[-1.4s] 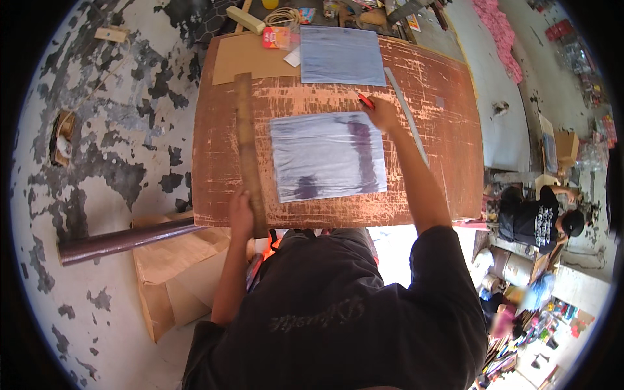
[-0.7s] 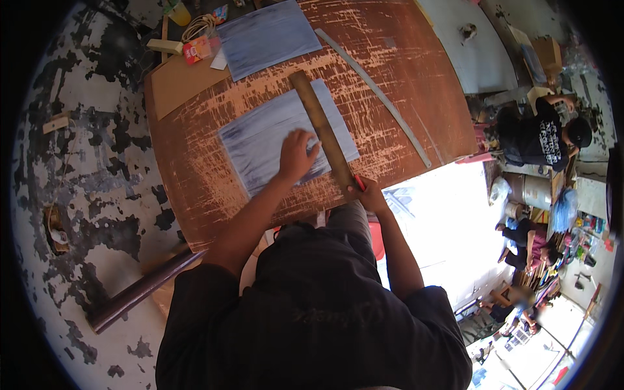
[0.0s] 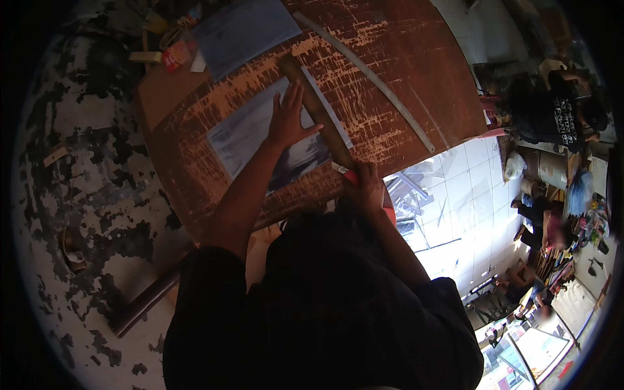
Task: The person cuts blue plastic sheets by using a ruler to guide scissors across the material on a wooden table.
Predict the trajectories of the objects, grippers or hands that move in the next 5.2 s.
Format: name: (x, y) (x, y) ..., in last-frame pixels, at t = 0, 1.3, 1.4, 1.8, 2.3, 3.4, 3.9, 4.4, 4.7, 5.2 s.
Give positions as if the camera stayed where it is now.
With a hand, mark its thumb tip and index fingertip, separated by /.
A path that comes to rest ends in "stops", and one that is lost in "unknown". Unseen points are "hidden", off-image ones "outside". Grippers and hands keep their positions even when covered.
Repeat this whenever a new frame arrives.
red utility knife: (348, 175) (350, 174) (351, 173) (358, 127) (308, 74) (361, 164) (309, 70) (341, 125) (362, 163) (310, 68)
left hand: (320, 125)/(303, 85) (324, 135)/(301, 82) stops
right hand: (346, 180)/(356, 163) (348, 178)/(359, 160) (348, 177)/(360, 160) (351, 132)/(356, 126) (305, 87)/(312, 77) (359, 167)/(368, 172) (305, 74)/(314, 77) (337, 128)/(346, 130) (362, 169)/(371, 172) (309, 78)/(316, 77)

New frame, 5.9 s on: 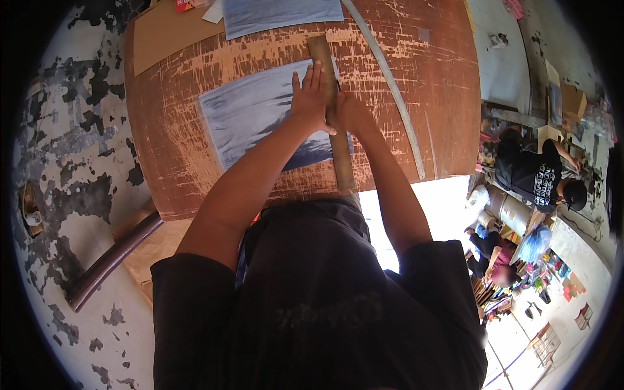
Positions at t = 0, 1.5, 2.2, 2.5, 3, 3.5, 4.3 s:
red utility knife: (339, 91) (348, 133) (338, 63) (335, 62) (349, 139) (356, 115) (346, 127)
right hand: (334, 97)/(340, 99) (347, 137)/(351, 143) (338, 67)/(342, 76) (333, 63)/(337, 70) (348, 144)/(352, 149) (359, 124)/(358, 129) (341, 134)/(348, 135)

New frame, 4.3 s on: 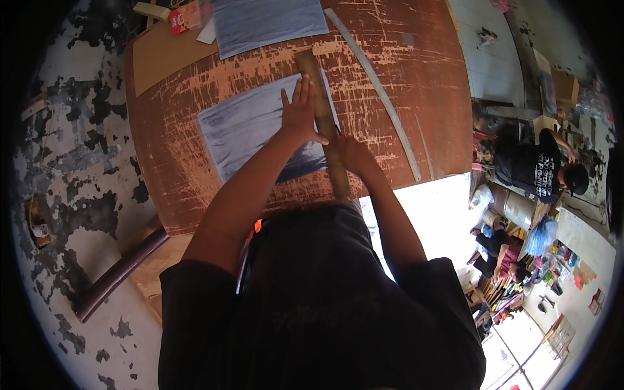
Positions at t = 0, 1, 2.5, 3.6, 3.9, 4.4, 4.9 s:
brown wooden straightedge: (326, 123) (298, 129) (298, 129) (298, 129) (292, 130) (263, 131) (233, 149)
red utility knife: (340, 136) (351, 137) (375, 217) (380, 134) (395, 114) (406, 124) (400, 125)
long metal ruler: (382, 93) (382, 93) (382, 93) (382, 93) (375, 90) (382, 97) (357, 117)
left hand: (322, 144)/(310, 83) (234, 181)/(211, 166) (241, 183)/(216, 160) (244, 207)/(243, 206) (293, 159)/(277, 157) (277, 151)/(258, 153) (247, 160)/(229, 162)
right hand: (335, 143)/(342, 143) (346, 142)/(357, 142) (369, 214)/(372, 219) (369, 137)/(378, 131) (386, 119)/(396, 108) (401, 129)/(404, 122) (399, 129)/(397, 122)

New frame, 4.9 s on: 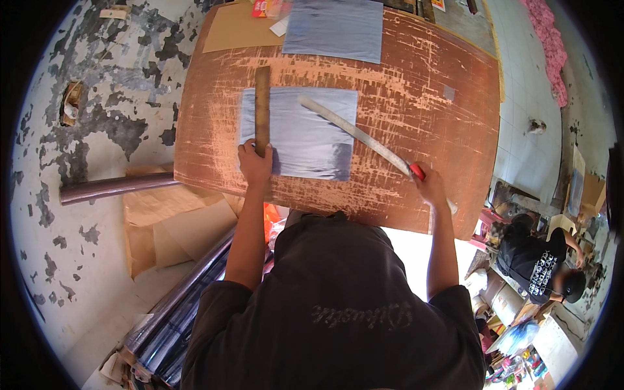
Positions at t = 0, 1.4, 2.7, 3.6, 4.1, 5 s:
red utility knife: (415, 170) (387, 105) (383, 104) (386, 163) (381, 166) (379, 167)
long metal ruler: (380, 149) (362, 108) (361, 108) (350, 163) (349, 169) (350, 170)
left hand: (269, 146)/(254, 141) (271, 129)/(265, 105) (269, 130)/(263, 105) (254, 162)/(251, 138) (262, 163)/(251, 137) (261, 161)/(251, 137)
right hand: (413, 173)/(414, 167) (386, 112)/(388, 103) (381, 112)/(386, 105) (384, 167)/(389, 163) (380, 171)/(386, 168) (377, 174)/(382, 167)

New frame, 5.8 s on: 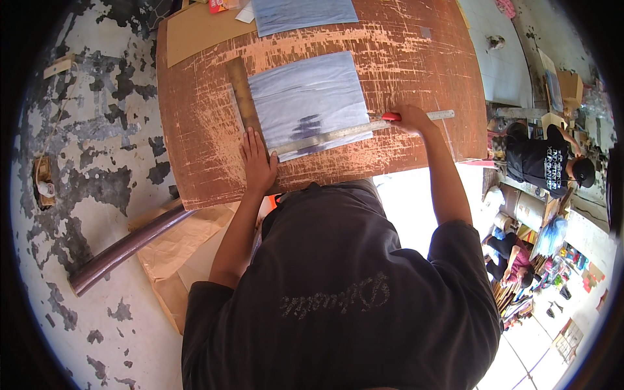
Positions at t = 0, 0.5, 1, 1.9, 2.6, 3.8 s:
brown wooden straightedge: (251, 125) (250, 125) (251, 125) (296, 106) stops
red utility knife: (388, 116) (389, 116) (393, 119) (443, 110) (427, 110) (427, 109)
long metal ruler: (365, 128) (364, 128) (364, 130) (419, 113) (403, 118) (402, 119)
left hand: (274, 152)/(256, 131) (272, 152)/(255, 131) (259, 140)/(245, 131) (302, 124)/(288, 113) (323, 137)/(297, 120) (317, 136)/(298, 119)
right hand: (390, 123)/(390, 115) (390, 123)/(392, 116) (393, 126)/(395, 119) (442, 115)/(442, 110) (428, 114)/(427, 109) (426, 114)/(425, 108)

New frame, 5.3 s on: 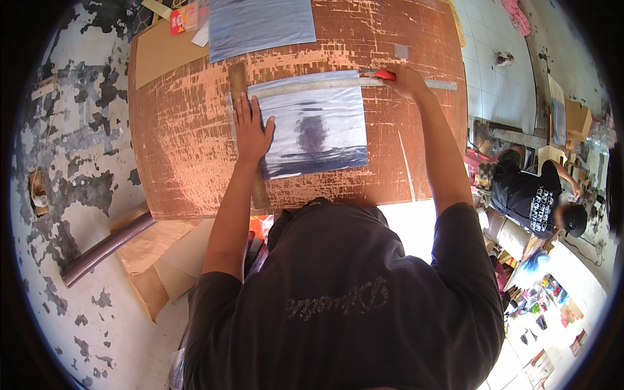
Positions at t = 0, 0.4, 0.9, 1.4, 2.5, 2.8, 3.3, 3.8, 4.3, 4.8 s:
red utility knife: (382, 74) (382, 74) (383, 74) (401, 130) (393, 145) (391, 145) stops
long metal ruler: (355, 82) (354, 81) (355, 81) (368, 138) (366, 152) (364, 152) stops
left hand: (273, 117)/(254, 95) (272, 117)/(253, 95) (273, 117)/(254, 95) (261, 155)/(244, 134) (274, 189)/(268, 169) stops
right hand: (382, 80)/(384, 73) (380, 80)/(382, 73) (380, 81)/(382, 73) (399, 136)/(402, 130) (393, 152)/(397, 146) (391, 152)/(394, 146) (389, 152)/(389, 144) stops

